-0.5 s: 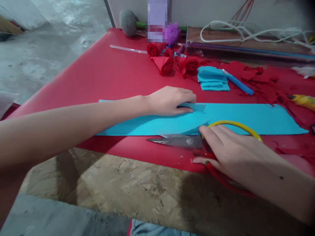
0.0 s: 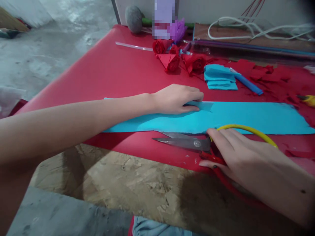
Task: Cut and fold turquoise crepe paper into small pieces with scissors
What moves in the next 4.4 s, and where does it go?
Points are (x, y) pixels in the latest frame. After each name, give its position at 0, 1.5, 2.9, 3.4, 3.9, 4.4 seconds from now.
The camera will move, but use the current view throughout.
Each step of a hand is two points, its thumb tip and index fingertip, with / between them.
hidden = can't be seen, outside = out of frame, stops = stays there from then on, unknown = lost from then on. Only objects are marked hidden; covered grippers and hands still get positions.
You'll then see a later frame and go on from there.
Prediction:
scissors with red and yellow handles: (209, 145) (193, 141) (187, 146) (175, 143) (171, 143) (166, 145)
long turquoise crepe paper strip: (209, 117) (197, 116) stops
left hand: (197, 109)/(197, 106) (163, 105)/(162, 103) stops
right hand: (206, 157)/(211, 133) (186, 158)/(194, 130) (180, 160)/(190, 132) (170, 154)/(178, 128) (167, 151)/(175, 129) (162, 154)/(170, 129)

